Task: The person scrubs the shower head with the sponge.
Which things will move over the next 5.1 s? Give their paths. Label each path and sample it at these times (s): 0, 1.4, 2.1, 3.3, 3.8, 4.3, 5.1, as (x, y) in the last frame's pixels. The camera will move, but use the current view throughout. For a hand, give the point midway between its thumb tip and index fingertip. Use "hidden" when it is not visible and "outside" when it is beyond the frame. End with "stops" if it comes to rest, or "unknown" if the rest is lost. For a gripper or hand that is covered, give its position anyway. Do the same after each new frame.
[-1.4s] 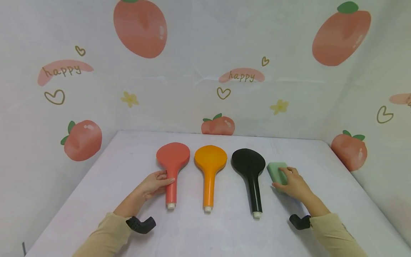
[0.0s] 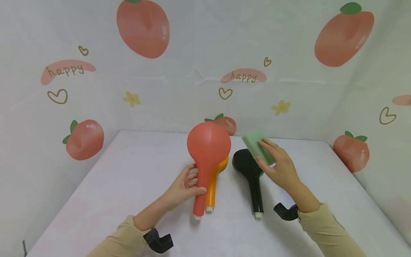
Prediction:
coral red shower head: (207, 159) (216, 165) (216, 165) (217, 165) (218, 166) (219, 167) (221, 169)
green sponge: (259, 148) (240, 149) (241, 148) (244, 139) (235, 142) (239, 135) (232, 136)
left hand: (201, 177) (212, 182) (212, 182) (213, 183) (214, 184) stops
right hand: (259, 152) (237, 157) (238, 155) (242, 147) (234, 152) (238, 143) (229, 145)

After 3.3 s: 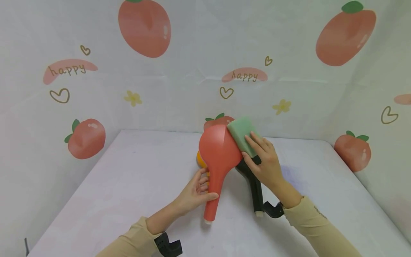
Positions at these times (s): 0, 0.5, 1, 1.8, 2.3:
green sponge: (245, 138) (235, 141) (240, 134) (232, 135) (236, 134)
right hand: (243, 146) (235, 151) (238, 142) (230, 144) (234, 141)

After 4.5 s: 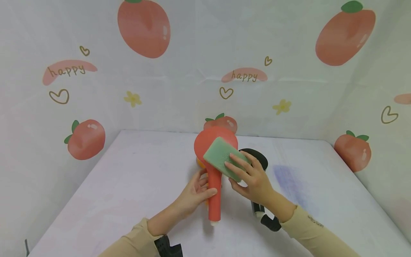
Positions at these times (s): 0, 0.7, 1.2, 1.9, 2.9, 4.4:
coral red shower head: (214, 170) (215, 165) (215, 164) (217, 164) (218, 163) (218, 161)
green sponge: (225, 158) (233, 151) (239, 144) (238, 142) (243, 137) (251, 133)
right hand: (227, 172) (232, 165) (238, 158) (240, 156) (245, 143) (261, 134)

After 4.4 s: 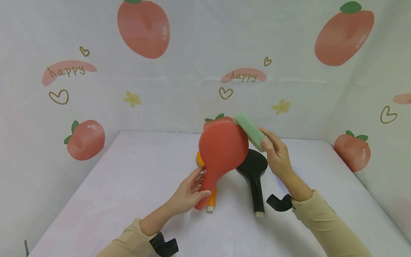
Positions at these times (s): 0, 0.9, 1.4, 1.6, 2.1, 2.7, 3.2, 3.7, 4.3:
coral red shower head: (218, 161) (220, 161) (218, 161) (219, 162) (218, 162) (218, 163) (218, 164) (214, 170) (211, 174)
green sponge: (251, 133) (251, 132) (253, 135) (248, 133) (250, 135) (242, 139) (233, 145) (225, 155) (223, 160)
right hand: (261, 134) (259, 134) (258, 136) (255, 138) (254, 140) (245, 146) (233, 157) (224, 168) (219, 173)

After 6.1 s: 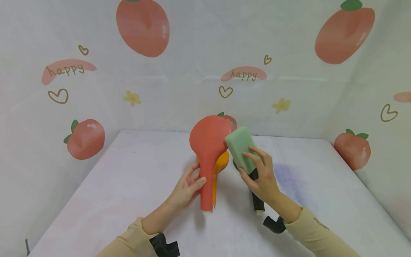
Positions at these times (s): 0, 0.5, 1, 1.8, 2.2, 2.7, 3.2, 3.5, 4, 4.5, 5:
coral red shower head: (209, 152) (214, 158) (217, 172) (221, 182) (220, 177) (221, 171) (220, 180) (219, 171) (217, 169) (214, 166) (209, 163)
green sponge: (243, 150) (237, 151) (226, 152) (216, 159) (219, 156) (233, 141) (215, 159) (225, 147) (224, 153) (235, 148) (229, 164)
left hand: (204, 172) (212, 179) (220, 187) (218, 189) (217, 190) (217, 191) (217, 190) (217, 190) (214, 186) (212, 185) (210, 182)
right hand: (241, 162) (236, 166) (228, 168) (217, 175) (218, 170) (230, 153) (216, 173) (225, 161) (225, 167) (234, 161) (233, 175)

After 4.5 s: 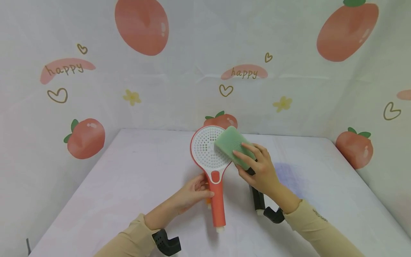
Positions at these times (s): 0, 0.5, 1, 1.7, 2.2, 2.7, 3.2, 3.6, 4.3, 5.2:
coral red shower head: (214, 166) (209, 163) (209, 162) (207, 160) (206, 160) (208, 163) (208, 161) (207, 160) (204, 159) (202, 158)
green sponge: (236, 148) (230, 163) (240, 152) (230, 170) (229, 172) (229, 174) (223, 187) (226, 178) (224, 192) (219, 204)
left hand: (212, 184) (210, 181) (207, 176) (206, 173) (201, 164) (201, 163) (199, 162) (200, 163) (196, 160) (193, 160)
right hand: (235, 161) (233, 174) (241, 165) (234, 183) (233, 185) (232, 186) (227, 198) (230, 190) (229, 203) (224, 215)

